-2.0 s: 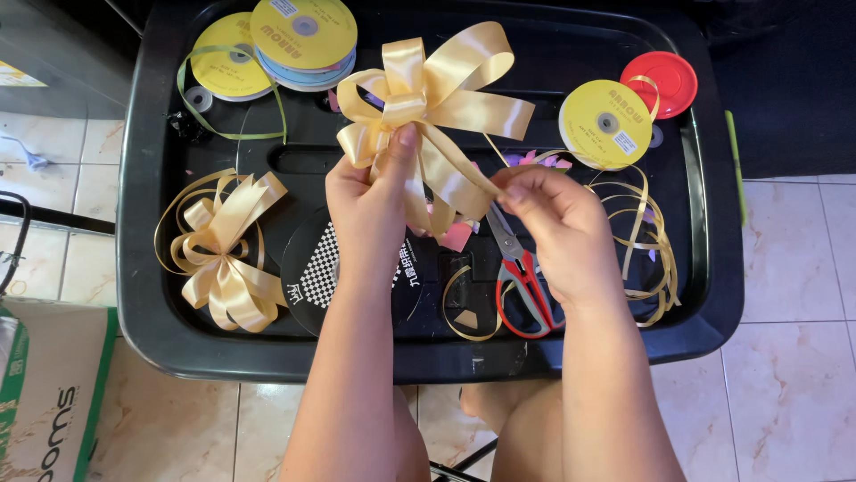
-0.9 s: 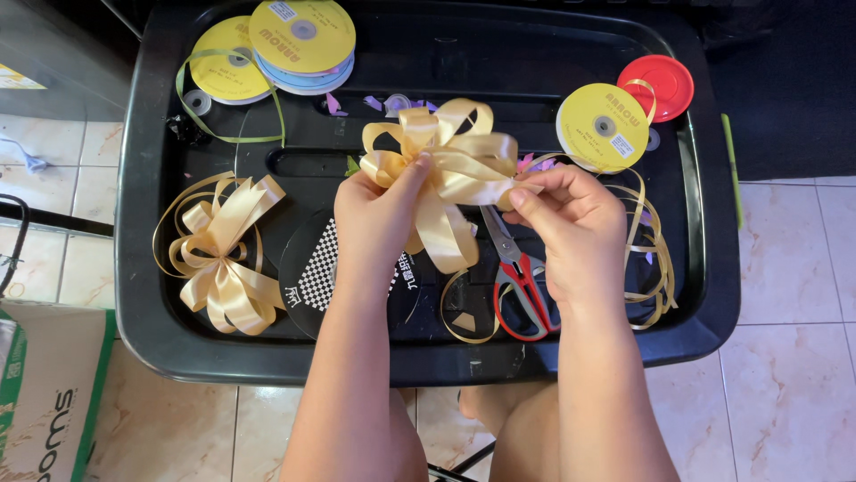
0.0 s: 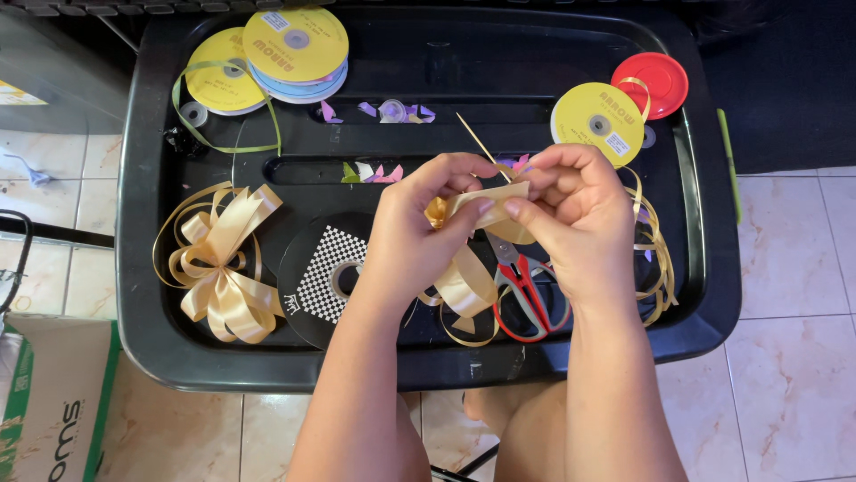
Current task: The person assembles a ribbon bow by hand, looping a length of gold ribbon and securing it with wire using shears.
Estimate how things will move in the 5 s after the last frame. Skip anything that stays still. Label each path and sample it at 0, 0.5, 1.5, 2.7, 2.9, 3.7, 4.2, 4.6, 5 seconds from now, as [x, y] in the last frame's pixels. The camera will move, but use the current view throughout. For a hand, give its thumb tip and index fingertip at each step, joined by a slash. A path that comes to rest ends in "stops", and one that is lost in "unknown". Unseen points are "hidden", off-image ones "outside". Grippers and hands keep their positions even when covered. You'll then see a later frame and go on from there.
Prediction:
gold ribbon bow: [463, 248] [462, 248] [468, 241] [487, 221] [493, 220] [478, 234] [478, 240] [473, 227] [469, 205]
left hand: [488, 205]/[493, 172] [478, 205]/[491, 196] [475, 205]/[495, 197] [477, 201]/[493, 194] [484, 199]/[497, 186] [481, 204]/[501, 197] [480, 206]/[499, 193] stops
right hand: [498, 201]/[532, 165] [510, 194]/[529, 167] [508, 192]/[522, 164] [504, 193]/[533, 178] [516, 194]/[543, 182] [518, 191]/[534, 177] [511, 193]/[531, 172] [504, 197]/[526, 163] [507, 199]/[537, 166]

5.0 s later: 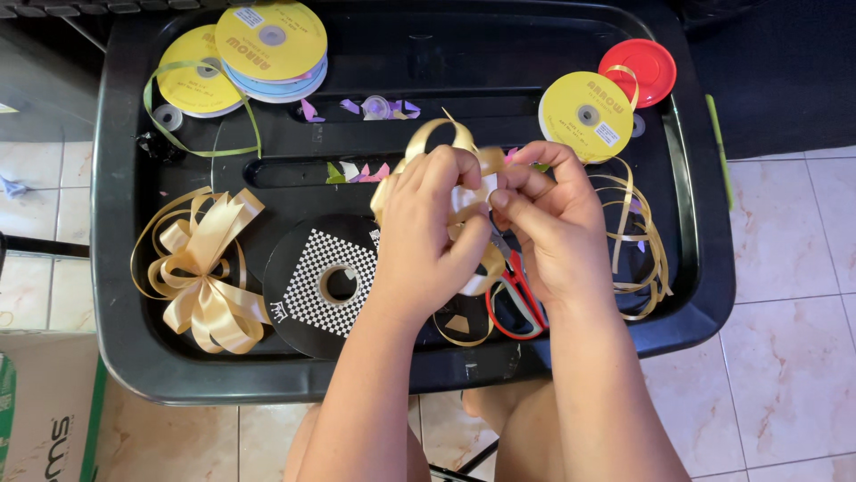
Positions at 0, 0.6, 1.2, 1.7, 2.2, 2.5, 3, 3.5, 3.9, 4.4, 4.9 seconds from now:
gold ribbon bow: [452, 204] [455, 210] [463, 262] [460, 266] [456, 287] [456, 287] [460, 289] [448, 338] [415, 313] [406, 305] [405, 295]
red-handled scissors: [511, 281] [511, 281] [511, 281] [511, 281] [511, 281] [511, 281] [511, 281] [511, 281] [507, 268] [537, 220] [507, 272]
left hand: [481, 217]/[475, 194] [486, 200]/[478, 202] [478, 201]/[473, 216] [484, 204]/[475, 213] [472, 193]/[479, 237] [478, 198]/[478, 240] [482, 201]/[485, 240] [472, 265]/[477, 288] [439, 234]/[451, 263] [438, 217]/[446, 258] [427, 202]/[427, 246]
right hand: [491, 196]/[520, 161] [502, 193]/[532, 164] [492, 200]/[521, 159] [495, 186]/[535, 154] [498, 181]/[484, 172] [485, 182]/[475, 188] [485, 192]/[480, 199] [512, 242]/[501, 250] [488, 271]/[506, 255] [563, 245]/[533, 240] [562, 319]/[486, 265]

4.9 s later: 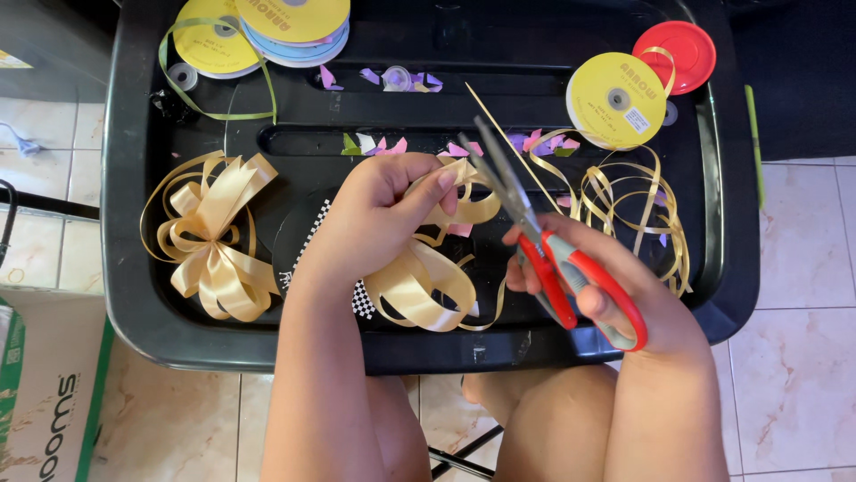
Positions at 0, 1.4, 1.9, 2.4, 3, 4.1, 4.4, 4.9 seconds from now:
gold ribbon bow: [421, 268] [417, 282] [430, 276] [430, 268] [436, 279] [154, 237] stops
red-handled scissors: [540, 241] [541, 263] [541, 259] [541, 243] [513, 231] [523, 212] stops
black checkered ribbon spool: [328, 252] [328, 252] [328, 252] [328, 252] [328, 252] [328, 252] [328, 252] [417, 239]
left hand: [450, 172]/[447, 219] [469, 200]/[471, 235] [463, 188]/[468, 228] [458, 182]/[464, 223] [426, 196]/[415, 190] [119, 227]/[39, 220] [447, 302]/[378, 156] [452, 269]/[400, 136]
right hand: [592, 296]/[507, 241] [548, 293]/[512, 268] [552, 286]/[516, 262] [538, 261]/[515, 251] [508, 266]/[526, 229] [523, 244]/[541, 205] [509, 247]/[532, 201] [434, 283]/[443, 196]

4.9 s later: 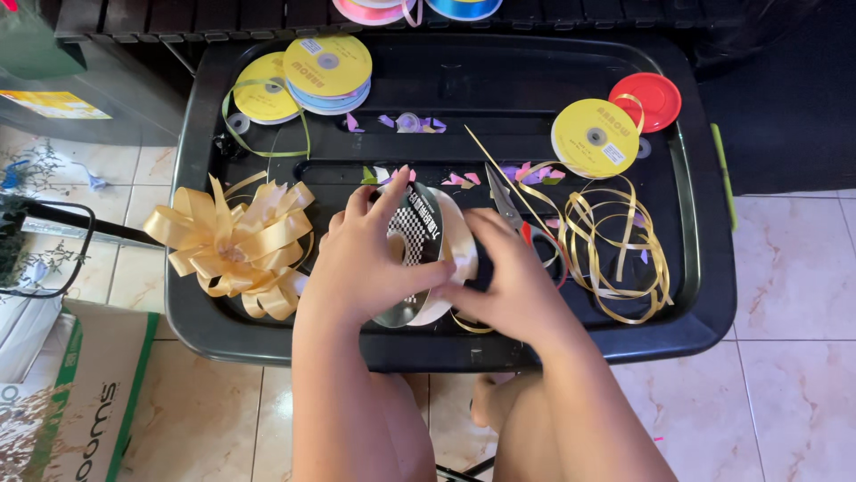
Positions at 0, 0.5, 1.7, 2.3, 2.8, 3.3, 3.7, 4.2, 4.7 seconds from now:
black checkered ribbon spool: [417, 254] [390, 229] [383, 233] [393, 225] [383, 185] [406, 195] [407, 171] [425, 234] [355, 195]
length of wide gold ribbon: hidden [499, 181] [438, 300] [532, 213] [456, 307] [528, 254] [470, 292] [533, 318] [600, 290]
left hand: [446, 280]/[406, 173] [342, 214]/[379, 185] [380, 213]/[326, 130] [332, 217]/[338, 252] [365, 195]/[375, 230] [351, 195]/[359, 232] [360, 199]/[379, 237] [398, 208]/[367, 239] [335, 199]/[325, 235]
right hand: [432, 292]/[440, 220] [527, 202]/[481, 192] [428, 327]/[437, 293] [508, 195]/[496, 188] [446, 289]/[426, 268] [535, 222]/[529, 230] [467, 264]/[449, 237] [636, 206]/[630, 206] [720, 196]/[694, 186]

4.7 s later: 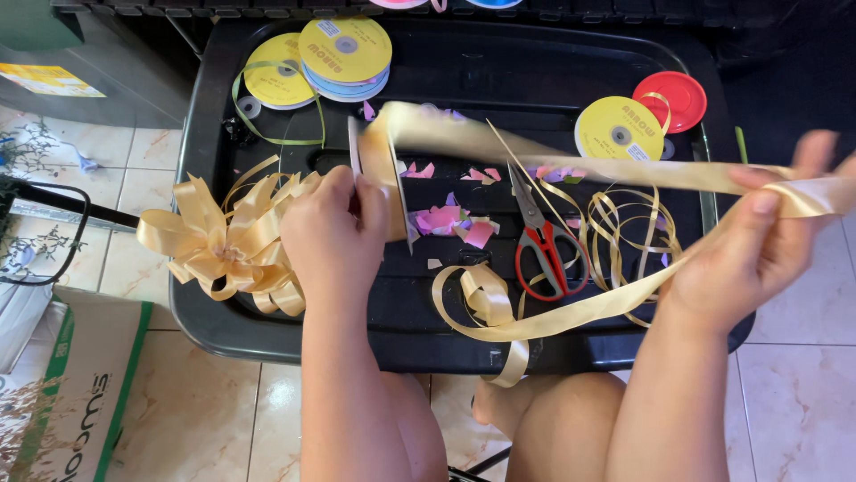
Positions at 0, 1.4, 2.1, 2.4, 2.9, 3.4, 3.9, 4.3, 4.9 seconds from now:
length of wide gold ribbon: [629, 288] [497, 266] [510, 264] [522, 243] [516, 228] [524, 206] [553, 244] [528, 193] [499, 214]
left hand: [358, 185]/[347, 222] [485, 205]/[485, 216] [514, 205]/[510, 220] [509, 193]/[536, 157] [408, 206]/[393, 202] [468, 189]/[474, 185] [533, 206]/[561, 163] [424, 202]/[412, 163] [454, 176]/[470, 167]
right hand: [766, 196]/[733, 185] [527, 228]/[511, 238] [557, 231]/[546, 245] [592, 240]/[568, 252] [610, 245]/[592, 254] [587, 243]/[562, 250] [561, 248]/[520, 287] [612, 255]/[587, 278] [527, 239]/[527, 262]

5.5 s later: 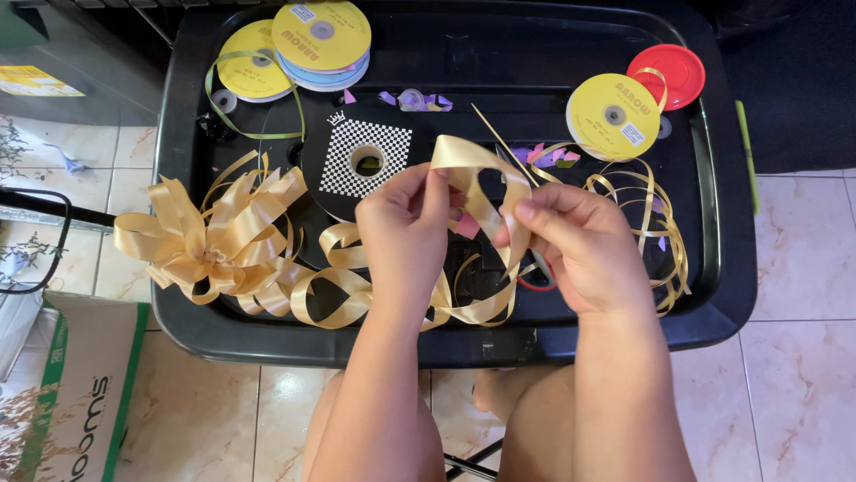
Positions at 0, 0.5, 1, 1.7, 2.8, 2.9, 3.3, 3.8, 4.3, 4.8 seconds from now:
length of wide gold ribbon: [488, 181] [501, 192] [488, 203] [508, 188] [513, 201] [518, 192] [512, 192] [503, 186] stops
left hand: [442, 173]/[456, 169] [498, 188]/[504, 198] [475, 196]/[478, 201] [504, 205]/[503, 202] [506, 196]/[508, 188] [514, 200]/[508, 189] [505, 195]/[499, 190] [495, 195]/[497, 192] [496, 209]/[495, 207] [494, 208]/[492, 202]
right hand: [511, 207]/[513, 212] [511, 177]/[508, 208] [527, 203]/[518, 201] [513, 193]/[523, 195] [516, 195]/[525, 191] [514, 192]/[525, 187] [510, 194]/[513, 191] [515, 194]/[524, 194] [503, 204]/[512, 187] [506, 200]/[518, 191]

